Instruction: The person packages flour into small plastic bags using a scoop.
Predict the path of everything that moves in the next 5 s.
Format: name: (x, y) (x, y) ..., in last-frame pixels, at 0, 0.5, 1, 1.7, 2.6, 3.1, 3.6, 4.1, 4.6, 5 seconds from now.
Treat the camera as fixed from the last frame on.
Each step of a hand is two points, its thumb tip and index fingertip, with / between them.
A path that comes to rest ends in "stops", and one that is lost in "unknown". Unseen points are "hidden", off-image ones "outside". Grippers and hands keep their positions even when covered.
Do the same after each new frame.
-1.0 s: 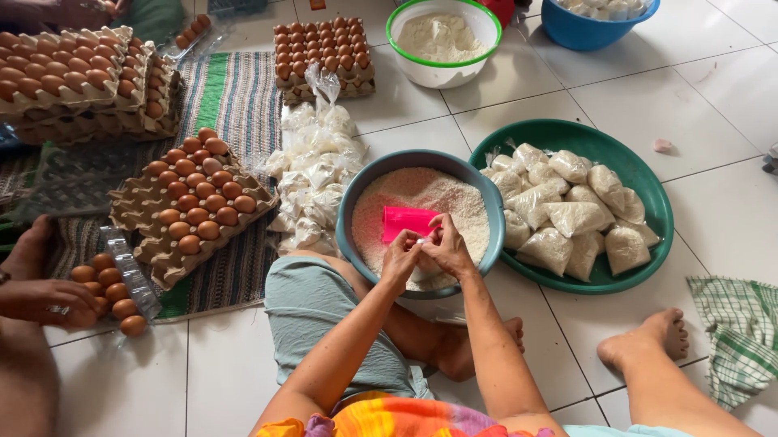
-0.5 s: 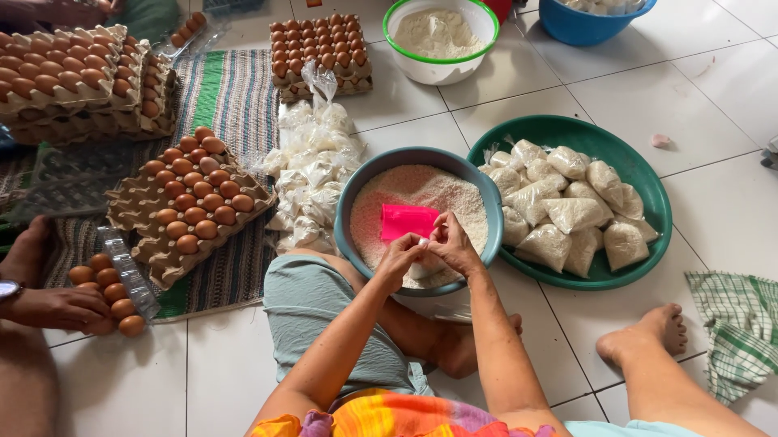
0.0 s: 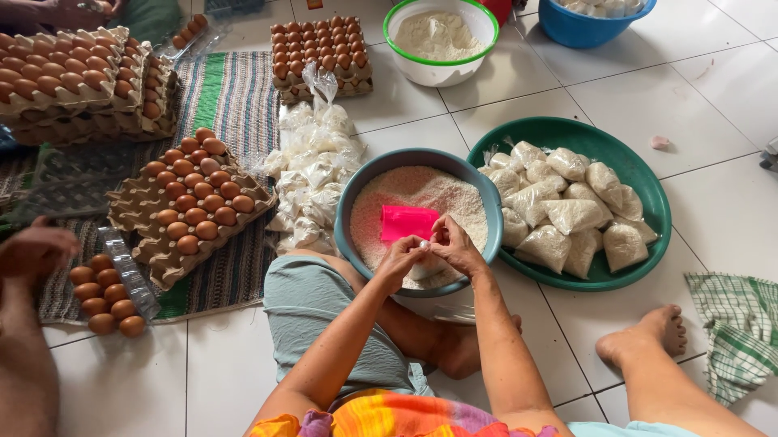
small clear plastic bag of white grain: (424, 263) (423, 264) (425, 264) (429, 262) (431, 262) (432, 255) (425, 243) (430, 248) (428, 234) (421, 218)
left hand: (431, 247)/(432, 246) (427, 244)/(419, 237) (420, 246)/(424, 242) (431, 245)/(435, 243) (426, 246)/(431, 248) (425, 243)/(427, 228) (433, 254)/(422, 220) (435, 268)/(428, 222) (433, 249)/(426, 230) (428, 235)/(419, 226)
right hand: (428, 248)/(431, 231) (427, 252)/(425, 246) (427, 248)/(428, 247) (429, 238)/(432, 239) (428, 237)/(429, 243) (426, 231)/(430, 239) (420, 218)/(424, 227) (431, 200)/(431, 208) (455, 189)/(456, 178) (429, 241)/(422, 191)

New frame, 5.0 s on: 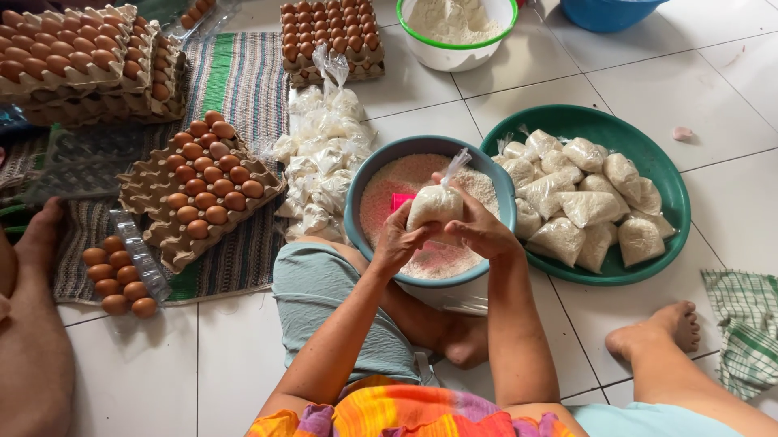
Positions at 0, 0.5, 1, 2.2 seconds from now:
small clear plastic bag of white grain: (435, 208) (442, 204) (440, 204) (614, 241)
left hand: (442, 225)/(433, 215) (435, 226)/(433, 214) (432, 223)/(428, 218) (418, 226)/(419, 217)
right hand: (444, 231)/(437, 179) (448, 205)/(445, 190) (438, 226)/(438, 195) (588, 235)/(605, 234)

